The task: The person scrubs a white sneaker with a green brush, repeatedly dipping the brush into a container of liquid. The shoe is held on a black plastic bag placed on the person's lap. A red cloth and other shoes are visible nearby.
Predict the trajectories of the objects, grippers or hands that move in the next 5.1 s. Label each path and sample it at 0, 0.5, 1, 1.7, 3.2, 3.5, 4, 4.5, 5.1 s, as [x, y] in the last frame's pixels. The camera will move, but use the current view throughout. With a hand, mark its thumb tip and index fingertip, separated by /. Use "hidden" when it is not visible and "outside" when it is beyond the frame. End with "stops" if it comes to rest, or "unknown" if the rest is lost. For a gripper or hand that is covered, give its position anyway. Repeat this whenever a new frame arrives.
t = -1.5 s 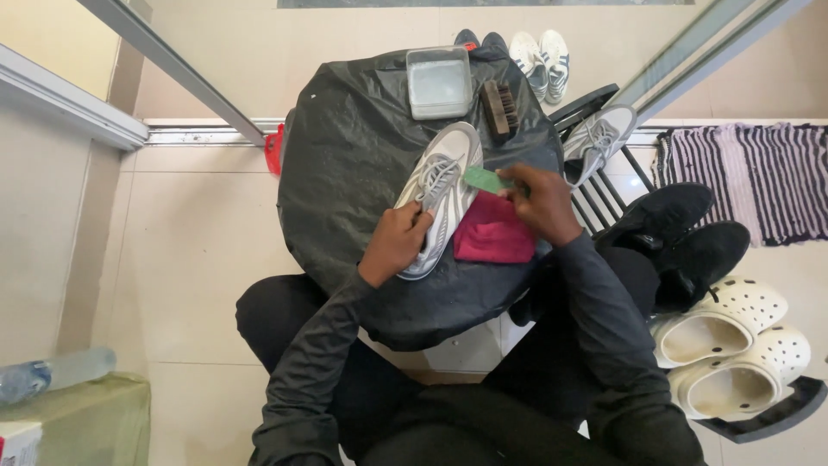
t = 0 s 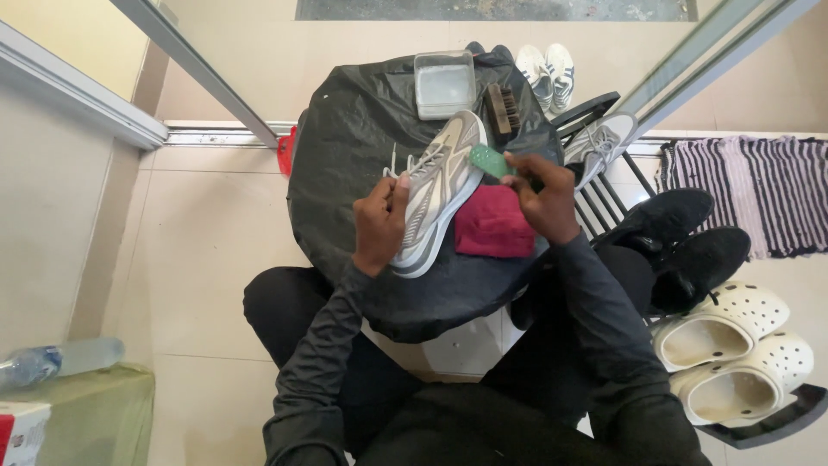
white and grey sneaker: [437, 193] [431, 194] [423, 196] [419, 190] [421, 188] stops
green brush: [498, 167] [474, 197] [484, 136] [460, 84] [466, 145] [460, 160] [462, 151] [457, 154] [460, 145]
left hand: [403, 178]/[405, 195] [388, 174]/[398, 197] [381, 176]/[390, 201] [384, 178]/[383, 209] [384, 194]/[382, 202] [389, 195]/[384, 199] [428, 199]/[403, 157] [428, 207]/[405, 170] [428, 208]/[406, 170]
right hand: [496, 179]/[501, 163] [476, 206]/[479, 188] [488, 149]/[489, 133] [477, 84]/[482, 90] [464, 162]/[463, 144] [457, 174]/[455, 154] [464, 166]/[464, 145] [457, 172]/[459, 151] [460, 160]/[460, 138]

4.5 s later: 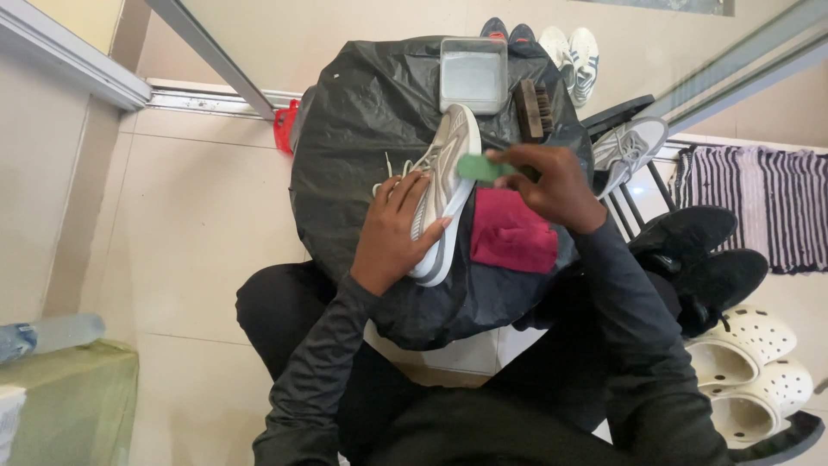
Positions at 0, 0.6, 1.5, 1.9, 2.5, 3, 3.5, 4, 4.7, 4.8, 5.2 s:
green brush: [488, 168] [492, 158] [492, 159] [486, 190] [490, 178] [489, 169] [501, 139] [500, 136] [489, 170] [485, 196] [498, 153]
right hand: [486, 188]/[491, 165] [490, 174]/[494, 151] [497, 172]/[493, 154] [488, 199]/[486, 178] [495, 188]/[493, 169] [494, 184]/[491, 163] [508, 153]/[506, 138] [503, 150]/[503, 135] [494, 184]/[492, 164] [489, 209]/[485, 189] [502, 164]/[500, 143]

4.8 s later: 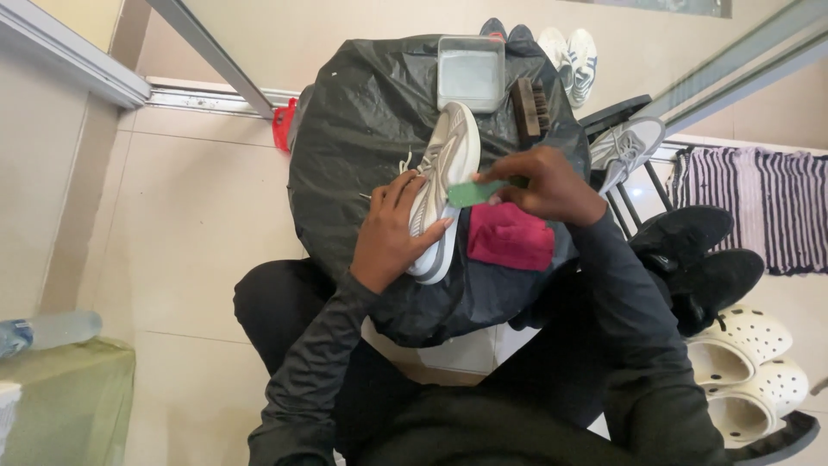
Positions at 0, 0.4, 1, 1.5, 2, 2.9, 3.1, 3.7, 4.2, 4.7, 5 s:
green brush: [480, 190] [492, 147] [481, 169] [476, 182] [474, 195] [483, 169] [480, 185] [479, 179] [480, 171] stops
left hand: [450, 224]/[423, 179] [450, 220]/[421, 177] [449, 221]/[421, 177] [449, 222]/[420, 177] [448, 223]/[421, 177] [450, 221]/[421, 177] [450, 222]/[422, 178] [450, 220]/[419, 177] [486, 284]/[494, 234] [468, 424]/[544, 438] [328, 430]/outside
right hand: [484, 203]/[480, 183] [497, 157]/[495, 137] [480, 183]/[480, 159] [476, 196]/[475, 175] [476, 205]/[471, 184] [481, 183]/[482, 160] [477, 195]/[471, 172] [477, 191]/[476, 167] [480, 185]/[480, 160] stops

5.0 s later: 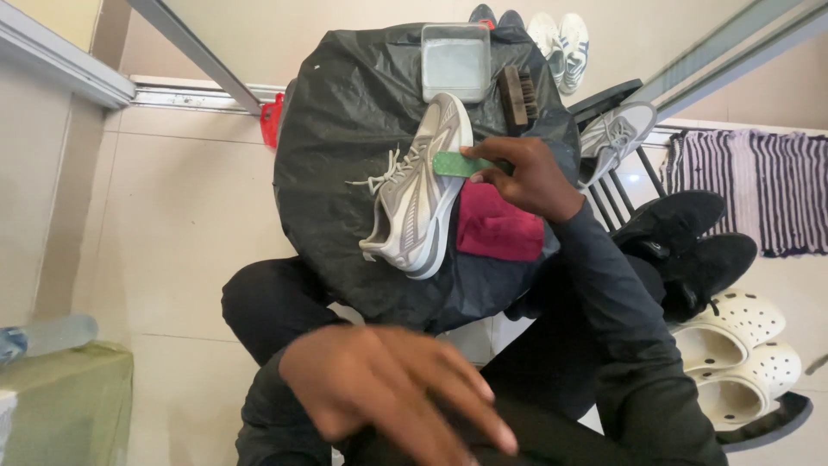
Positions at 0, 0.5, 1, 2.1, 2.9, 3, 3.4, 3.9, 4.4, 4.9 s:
green brush: [466, 164] [470, 162] [470, 167] [486, 159] [485, 154] [475, 180] [483, 144] [474, 178] [465, 174] [459, 183]
left hand: [303, 439]/outside [366, 208]/[414, 167] [379, 197]/[415, 168] [375, 195]/[410, 168] [377, 195]/[409, 168] [377, 197]/[408, 169] [375, 196]/[406, 167] [372, 197]/[403, 160] [380, 193]/[407, 159] [375, 188]/[408, 162]
right hand: [466, 177]/[466, 155] [471, 174]/[469, 148] [473, 179]/[467, 157] [485, 174]/[483, 151] [487, 167]/[488, 149] [477, 189]/[473, 168] [486, 157]/[484, 135] [474, 193]/[471, 167] [464, 190]/[464, 165] [462, 189]/[458, 170]

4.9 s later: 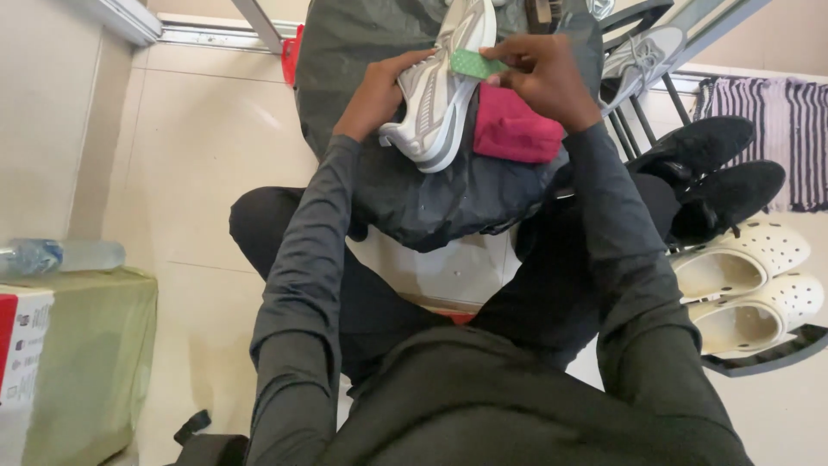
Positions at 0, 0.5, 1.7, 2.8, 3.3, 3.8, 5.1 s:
green brush: [484, 66] [495, 42] [495, 50] [512, 30] [517, 16] [513, 36] [512, 33]
right hand: [487, 73]/[484, 51] [498, 54]/[502, 30] [503, 64]/[503, 37] [511, 39]/[515, 15] [518, 26]/[520, 1] [526, 34]/[513, 19] [511, 55]/[511, 28]

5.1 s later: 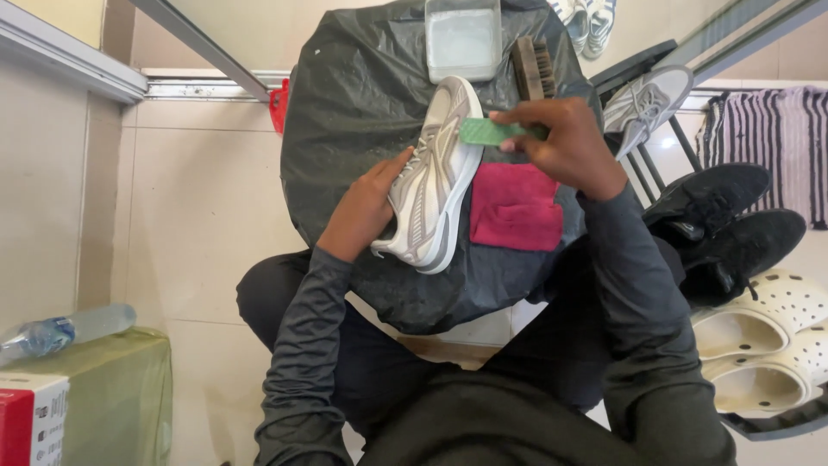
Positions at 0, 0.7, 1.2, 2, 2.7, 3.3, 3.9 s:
green brush: [497, 132] [486, 163] [473, 178] [463, 181] [470, 166] [468, 20] [489, 92]
right hand: [497, 154]/[495, 127] [486, 181]/[484, 156] [479, 193]/[475, 170] [466, 196]/[464, 176] [478, 182]/[476, 164] [475, 26]/[486, 35] [496, 102]/[476, 77]

